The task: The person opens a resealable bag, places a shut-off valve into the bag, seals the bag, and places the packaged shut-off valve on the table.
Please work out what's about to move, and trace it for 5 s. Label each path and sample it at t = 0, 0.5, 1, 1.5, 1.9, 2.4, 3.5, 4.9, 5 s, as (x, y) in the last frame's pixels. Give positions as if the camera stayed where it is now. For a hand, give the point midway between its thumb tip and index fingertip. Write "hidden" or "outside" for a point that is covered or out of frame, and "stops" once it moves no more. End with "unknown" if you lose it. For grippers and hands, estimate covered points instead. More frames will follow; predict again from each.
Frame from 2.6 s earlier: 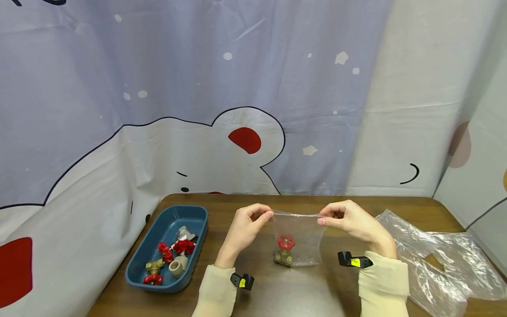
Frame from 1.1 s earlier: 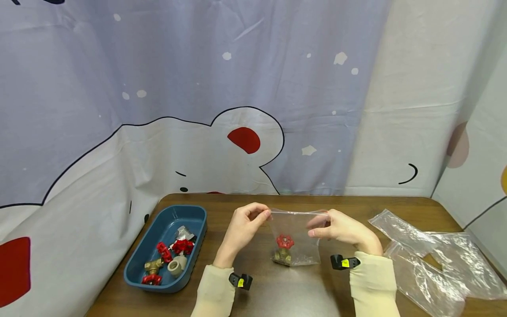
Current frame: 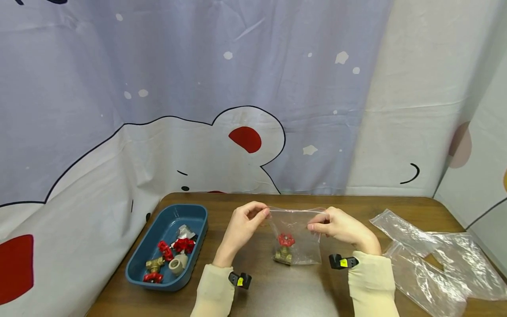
clear resealable bag containing a brass valve: (296, 237) (296, 237) (295, 237) (294, 237) (294, 236) (291, 234) (256, 200) (238, 211) (238, 210)
left hand: (269, 210) (267, 211) (247, 214) (200, 222) (159, 226) (146, 234) (146, 237) stops
right hand: (307, 228) (306, 229) (304, 228) (302, 227) (302, 226) (299, 223) (262, 186) (247, 201) (247, 201)

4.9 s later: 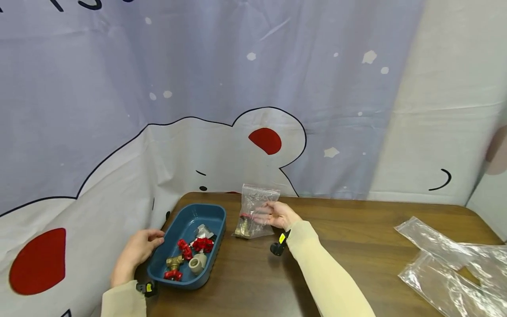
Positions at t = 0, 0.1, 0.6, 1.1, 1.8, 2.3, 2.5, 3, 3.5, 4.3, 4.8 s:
clear resealable plastic bag: (448, 289) (448, 289) (448, 289) (448, 289) (448, 289) (448, 289) (448, 289) (456, 297) (435, 289) (401, 276) (363, 253)
right hand: (264, 202) (264, 203) (268, 202) (280, 201) (340, 213) (409, 235) (421, 244) (437, 265) unknown

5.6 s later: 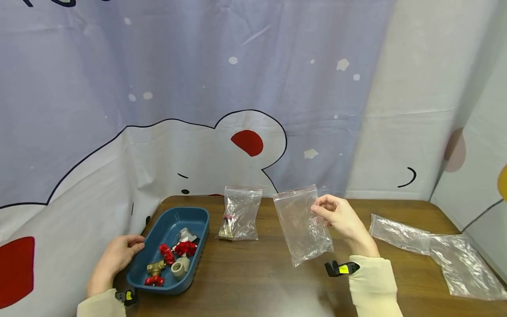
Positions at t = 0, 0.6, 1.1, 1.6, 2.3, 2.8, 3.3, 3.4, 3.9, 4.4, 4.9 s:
clear resealable plastic bag: (303, 225) (291, 224) (291, 224) (289, 228) (287, 236) (288, 239) (291, 238) (291, 237) (289, 232) stops
left hand: (147, 241) (147, 240) (147, 240) (142, 228) (216, 211) (269, 220) (275, 223) (275, 221) (275, 216) (274, 216) (263, 214)
right hand: (311, 208) (301, 207) (300, 208) (296, 212) (292, 220) (291, 224) (292, 219) (294, 216) (285, 211) (289, 213) (299, 212)

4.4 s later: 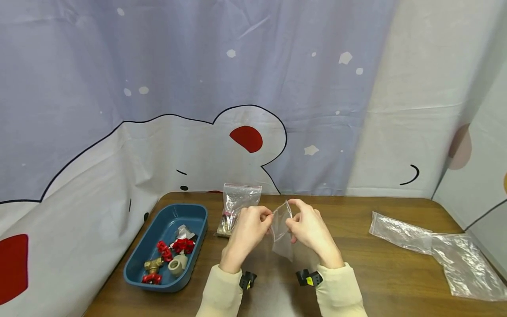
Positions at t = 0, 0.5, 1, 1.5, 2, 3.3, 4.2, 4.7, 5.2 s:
clear resealable plastic bag: (283, 232) (284, 231) (282, 229) (285, 231) (288, 237) (294, 237) stops
left hand: (272, 215) (262, 213) (261, 211) (267, 215) (273, 219) (227, 218) (160, 257) unknown
right hand: (288, 211) (298, 210) (297, 213) (294, 209) (297, 221) (306, 222) stops

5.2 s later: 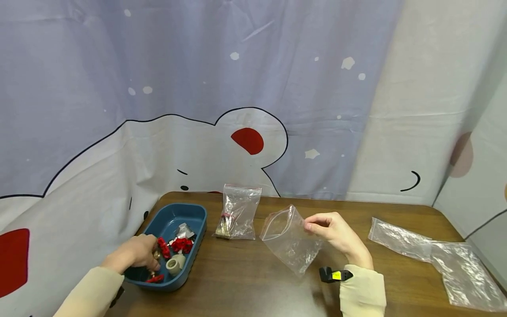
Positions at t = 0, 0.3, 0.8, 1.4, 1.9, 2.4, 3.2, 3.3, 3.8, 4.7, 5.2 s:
clear resealable plastic bag: (291, 240) (291, 239) (287, 241) (286, 241) (288, 241) (288, 243) (290, 245) (290, 246) (289, 250) (293, 236) (286, 240)
brass shut-off valve with red handwheel: (155, 267) (155, 266) (164, 230) (239, 218) (265, 221) (274, 227) (281, 234) (283, 236) (283, 245) (293, 246) (278, 250)
left hand: (160, 259) (157, 261) (168, 230) (235, 214) (261, 216) (272, 220) (280, 225) (282, 228) (287, 237) (277, 230) (272, 223)
right hand: (303, 225) (302, 225) (298, 226) (297, 226) (298, 226) (296, 226) (293, 226) (291, 225) (277, 222) (302, 210) (299, 220)

